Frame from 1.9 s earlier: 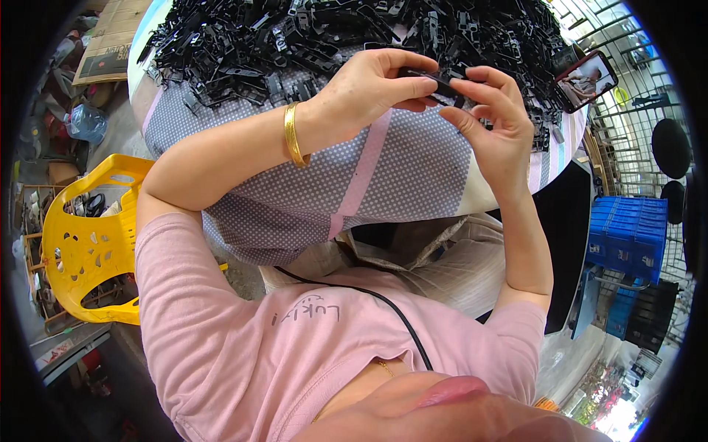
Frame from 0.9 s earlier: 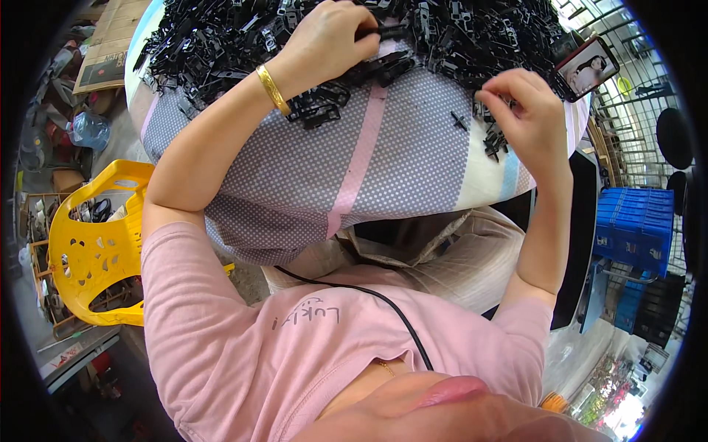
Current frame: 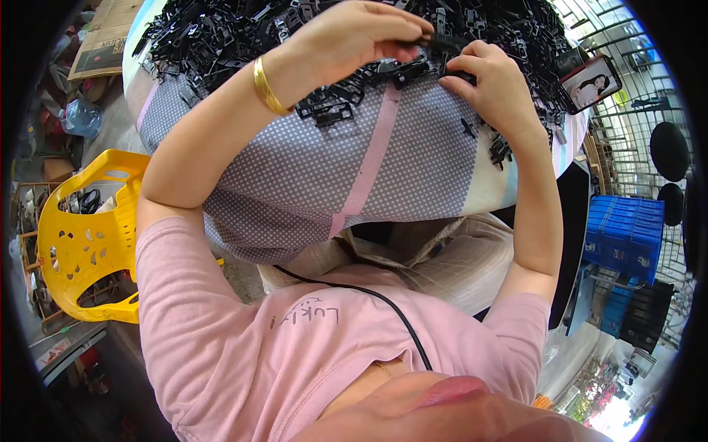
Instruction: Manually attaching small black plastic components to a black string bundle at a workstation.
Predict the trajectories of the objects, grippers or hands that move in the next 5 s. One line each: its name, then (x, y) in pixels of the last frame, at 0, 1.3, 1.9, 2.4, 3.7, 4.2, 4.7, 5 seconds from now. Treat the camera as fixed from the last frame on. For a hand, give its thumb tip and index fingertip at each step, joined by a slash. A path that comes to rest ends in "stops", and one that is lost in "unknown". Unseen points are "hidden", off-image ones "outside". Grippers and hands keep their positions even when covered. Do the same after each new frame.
black plastic clip: (436, 42) (434, 83) (457, 91) (440, 85) (427, 76) (447, 98) hidden hidden
slotted black plastic piece: (460, 76) (460, 91) hidden hidden hidden hidden hidden hidden
left hand: (411, 24)/(425, 36) (432, 57)/(449, 73) (449, 73)/(457, 72) (428, 68)/(437, 71) (439, 86)/(442, 68) (447, 110)/(461, 74) (411, 62)/(408, 39) (395, 72)/(387, 59)
right hand: (450, 78)/(454, 65) (456, 97)/(455, 80) (512, 84)/(514, 55) (497, 85)/(494, 67) (450, 85)/(455, 71) (459, 123)/(457, 101) (457, 249)/(462, 227) (497, 107)/(500, 101)

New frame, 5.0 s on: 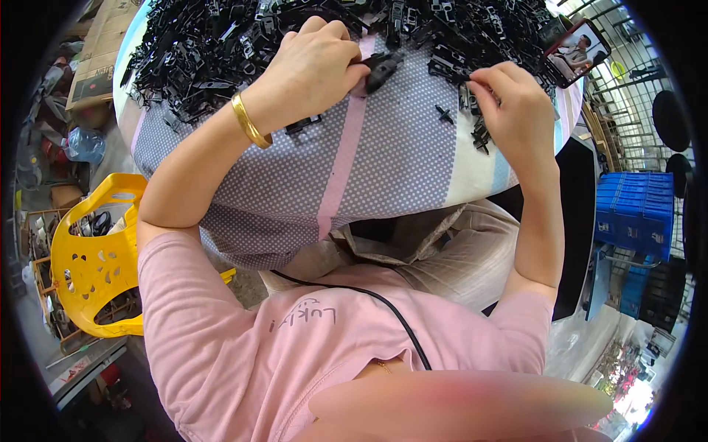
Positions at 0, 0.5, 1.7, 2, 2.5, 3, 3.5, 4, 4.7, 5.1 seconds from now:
black plastic clip: (376, 62) (390, 54) (399, 68) (406, 66) (425, 87) (415, 72) (419, 69) (408, 60) hidden hidden
black plastic clip: hidden (391, 91) (391, 91) (391, 91) (391, 91) (391, 91) (391, 91) (391, 91) (399, 83) (399, 63)
slotted black plastic piece: hidden (435, 59) (426, 73) hidden hidden hidden hidden hidden hidden hidden
small black plastic piece: hidden hidden hidden hidden hidden (498, 17) (445, 71) hidden hidden hidden
slotted black plastic piece: hidden hidden hidden (419, 106) (419, 106) (419, 106) (419, 106) (419, 106) (423, 108) (440, 84)
left hand: (359, 68)/(352, 55) (394, 70)/(392, 52) (401, 82)/(411, 63) (398, 59)/(416, 53) (412, 77)/(424, 64) (394, 61)/(412, 61) (396, 59)/(416, 55) (402, 63)/(412, 34) (388, 95)/(379, 71) (388, 73)/(390, 49)
right hand: (469, 87)/(473, 79) (448, 62)/(446, 51) (427, 81)/(422, 59) (423, 83)/(413, 59) (527, 17)/(537, 13) (514, 23)/(513, 5) (422, 84)/(433, 47) (427, 81)/(421, 55) (435, 142)/(432, 116) (435, 96)/(436, 70)

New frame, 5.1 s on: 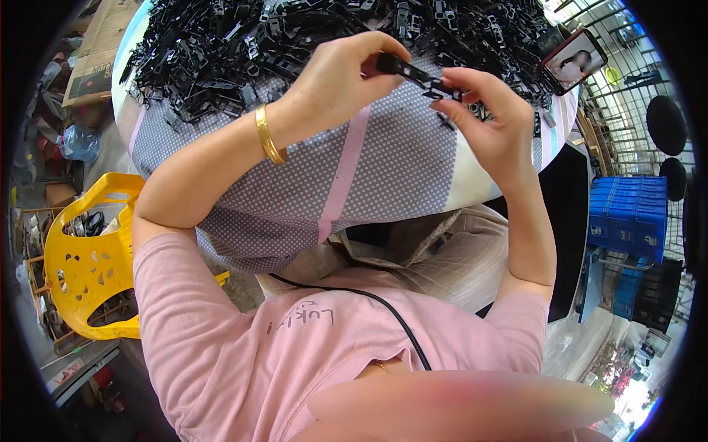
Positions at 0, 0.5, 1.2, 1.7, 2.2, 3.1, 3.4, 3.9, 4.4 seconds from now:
black plastic clip: (405, 71) (412, 81) (430, 90) (418, 91) (412, 63) (405, 69) (412, 76) (450, 229) hidden
left hand: (394, 80)/(396, 56) (408, 90)/(422, 68) (411, 76)/(426, 66) (406, 83)/(418, 77) (391, 57)/(409, 51) (402, 64)/(406, 51) (410, 77)/(420, 54) (364, 17)/outside (358, 35)/(361, 23)
right hand: (439, 104)/(441, 79) (443, 103)/(436, 87) (519, 23)/(519, 12) (531, 28)/(526, 10) (456, 70)/(449, 40) (426, 94)/(426, 57) (432, 96)/(426, 69) (474, 223)/(462, 204) (495, 115)/(488, 98)

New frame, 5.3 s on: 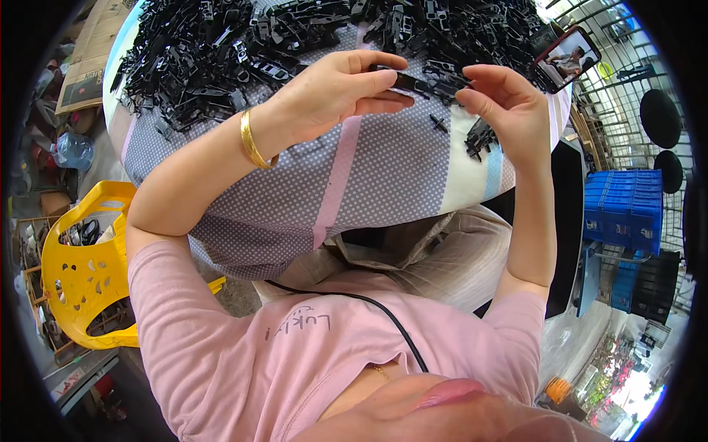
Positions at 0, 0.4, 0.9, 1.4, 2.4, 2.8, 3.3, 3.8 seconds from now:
black plastic clip: (404, 82) (407, 84) (407, 94) (422, 84) (409, 76) (395, 79) (410, 86) hidden
slotted black plastic piece: (449, 88) (428, 96) hidden hidden hidden hidden hidden hidden
left hand: (395, 75)/(405, 73) (392, 79)/(411, 70) (395, 90)/(413, 78) (397, 82)/(416, 69) (385, 66)/(404, 60) (400, 85)/(408, 65) (410, 101)/(423, 61) (329, 28)/(315, 19)
right hand: (459, 94)/(459, 73) (435, 99)/(432, 86) (427, 102)/(424, 88) (425, 93)/(435, 65) (455, 96)/(446, 80) (431, 110)/(421, 85) (426, 112)/(422, 79) (451, 213)/(441, 198)

